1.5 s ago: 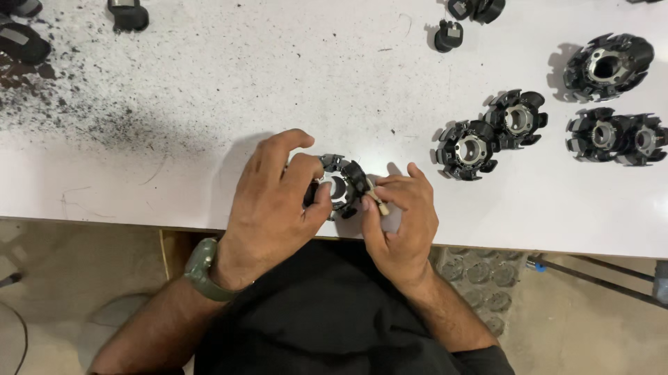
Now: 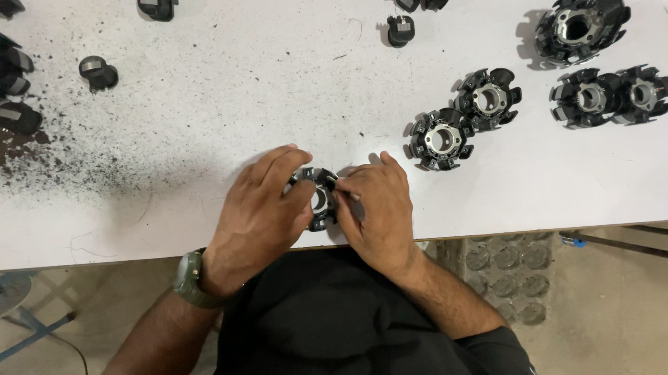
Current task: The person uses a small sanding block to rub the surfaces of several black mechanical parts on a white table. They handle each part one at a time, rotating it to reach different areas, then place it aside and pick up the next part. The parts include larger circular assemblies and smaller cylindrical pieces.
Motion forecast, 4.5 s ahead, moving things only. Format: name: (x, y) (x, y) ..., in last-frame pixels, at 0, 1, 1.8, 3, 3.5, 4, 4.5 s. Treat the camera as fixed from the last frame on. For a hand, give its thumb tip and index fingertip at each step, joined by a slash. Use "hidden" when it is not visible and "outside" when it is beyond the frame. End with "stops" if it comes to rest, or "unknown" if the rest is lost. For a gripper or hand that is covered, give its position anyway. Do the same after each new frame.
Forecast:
small cream-handled sanding tool: (342, 187) (344, 204) (411, 202) (508, 183) (457, 161) (425, 154) (391, 165)
black circular stator with metal hub: (314, 198) (321, 201) (327, 197) (596, 30) (588, 32) stops
black circular stator with metal hub: (441, 139) (441, 139) (441, 139) (571, 42) (559, 38) stops
black circular stator with metal hub: hidden hidden hidden outside outside outside (248, 168)
left hand: (306, 199)/(305, 191) (304, 203)/(303, 192) (358, 240)/(335, 154) (559, 84)/outside (141, 142)/(79, 98) (77, 79)/outside (57, 148)/outside
right hand: (339, 196)/(341, 182) (339, 206)/(340, 199) (403, 206)/(422, 199) (501, 189)/(526, 186) (453, 169)/(472, 156) (421, 163)/(434, 145) (389, 175)/(397, 155)

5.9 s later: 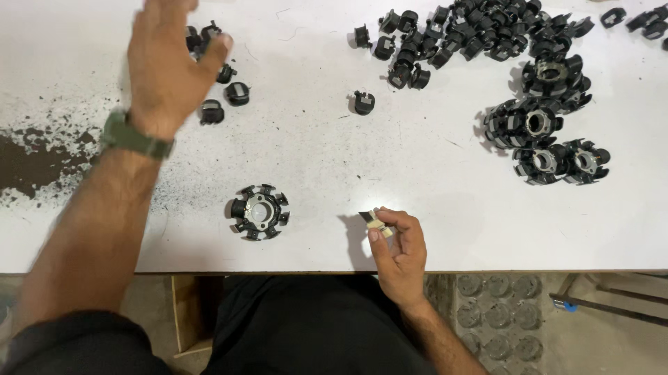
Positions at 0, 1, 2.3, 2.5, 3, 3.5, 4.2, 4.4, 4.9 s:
small cream-handled sanding tool: (376, 223) (358, 232) (340, 234) (340, 235) (329, 227) (345, 231) (344, 233) (345, 233) (339, 244)
black circular stator with metal hub: (259, 211) (322, 227) (318, 227) (319, 228) (319, 227) (318, 229) (315, 232) (314, 232) (320, 236)
right hand: (372, 233)/(380, 215) (353, 239)/(362, 225) (334, 236)/(335, 224) (334, 237)/(337, 226) (331, 235)/(331, 226) (339, 232)/(344, 222) (335, 232)/(341, 224) (335, 233)/(340, 225) (331, 243)/(334, 235)

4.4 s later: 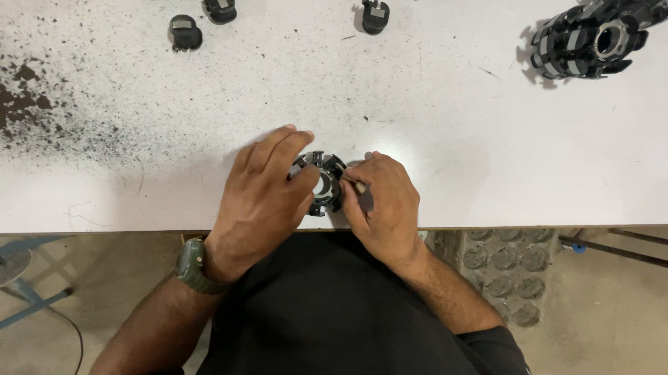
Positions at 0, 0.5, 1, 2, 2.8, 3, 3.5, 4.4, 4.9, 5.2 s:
small cream-handled sanding tool: (355, 182) (348, 194) (347, 196) (352, 199) (339, 188) (350, 171) (522, 49) (503, 79) (368, 185) (385, 181)
black circular stator with metal hub: (319, 183) (324, 188) (319, 189) (324, 192) (320, 194) (333, 180) (527, 55) outside stops
black circular stator with metal hub: hidden hidden hidden hidden hidden hidden (145, 17) (145, 17) (145, 17) (151, 107)
black circular stator with metal hub: hidden hidden hidden hidden hidden hidden (156, 48) (156, 48) (156, 48) (186, 122)
black circular stator with metal hub: hidden hidden hidden hidden hidden hidden (169, 71) (169, 71) (169, 71) (196, 135)
left hand: (309, 182)/(311, 174) (317, 178)/(312, 165) (311, 186)/(308, 178) (321, 185)/(316, 171) (318, 193)/(315, 185) (307, 194)/(304, 188) (278, 220)/(276, 214) (135, 165)/(74, 136) (198, 111)/outside (243, 143)/(153, 44)
right hand: (343, 182)/(349, 173) (339, 193)/(342, 184) (337, 194)/(342, 187) (341, 196)/(347, 188) (340, 192)/(341, 190) (361, 179)/(359, 172) (522, 51)/(523, 43) (503, 95)/(517, 67) (366, 193)/(365, 174) (381, 191)/(385, 170)

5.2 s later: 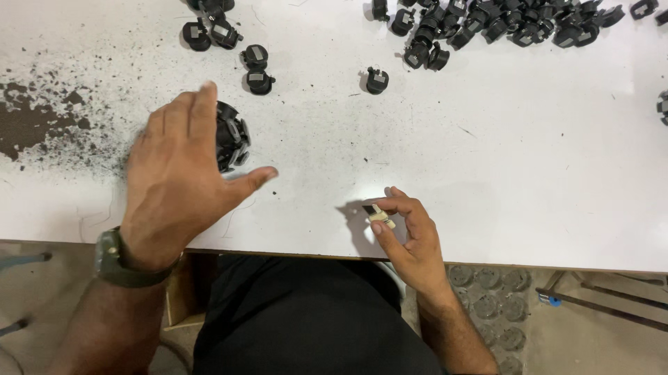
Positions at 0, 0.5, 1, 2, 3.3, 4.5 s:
small cream-handled sanding tool: (379, 216) (384, 217) (359, 227) (348, 228) (346, 229) (350, 221)
black circular stator with metal hub: (212, 133) (319, 204) (329, 203) (328, 208) (321, 208) (327, 206)
left hand: (258, 173)/(197, 87) (340, 229)/(319, 167) (325, 219)/(321, 203) (323, 223)/(318, 207) (322, 217)/(316, 214) (320, 216)/(309, 200)
right hand: (376, 225)/(379, 206) (380, 228)/(390, 208) (352, 232)/(361, 216) (342, 230)/(347, 217) (340, 228)/(342, 217) (342, 222)/(350, 215)

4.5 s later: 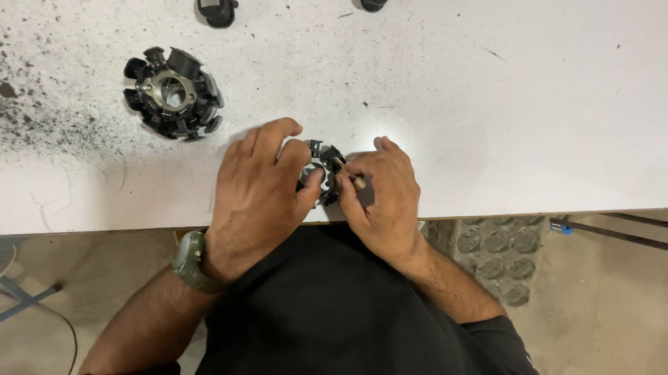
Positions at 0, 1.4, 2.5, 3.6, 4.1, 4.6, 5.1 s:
small cream-handled sanding tool: (352, 176) (344, 185) (338, 189) (412, 147) (379, 183) (344, 183) (343, 185)
black circular stator with metal hub: (316, 173) (324, 178) (323, 183) (393, 149) (446, 113) stops
black circular stator with metal hub: (170, 92) (170, 92) (170, 92) (174, 90) (313, 172) stops
left hand: (316, 174)/(301, 156) (312, 171)/(312, 156) (307, 183)/(303, 175) (227, 110)/(130, 23) (335, 209)/(320, 141) (315, 177)/(309, 166) (322, 176)/(315, 168)
right hand: (343, 177)/(351, 169) (332, 184)/(338, 178) (331, 190)/(338, 186) (402, 146)/(411, 143) (375, 187)/(388, 173) (337, 185)/(342, 176) (336, 184)/(339, 174)

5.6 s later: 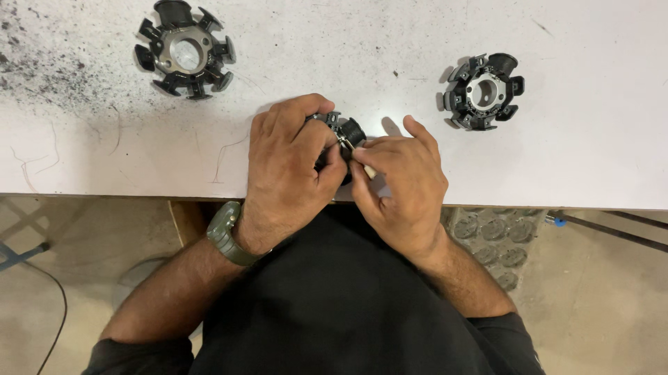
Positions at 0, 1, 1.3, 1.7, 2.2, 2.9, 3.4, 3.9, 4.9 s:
small cream-handled sanding tool: (362, 164) (370, 151) (368, 151) (361, 162) (354, 159) (399, 151) (489, 94) (344, 161) (347, 162)
black circular stator with metal hub: (333, 147) (330, 148) (327, 147) (335, 154) (334, 156) (379, 150) (467, 99) stops
black circular stator with metal hub: (185, 52) (185, 52) (185, 52) (185, 52) (185, 52) (184, 47) (306, 150) stops
left hand: (331, 147)/(326, 144) (321, 141)/(317, 125) (315, 142)/(317, 138) (323, 141)/(321, 128) (314, 155)/(315, 138) (259, 100)/(206, 65) (319, 185)/(330, 104) (313, 154)/(301, 142) (311, 145)/(305, 143)
right hand: (356, 163)/(360, 154) (360, 153)/(369, 144) (358, 153)/(366, 142) (349, 162)/(357, 154) (346, 159)/(354, 151) (390, 148)/(398, 142) (480, 99)/(494, 98) (339, 165)/(346, 154) (338, 162)/(342, 150)

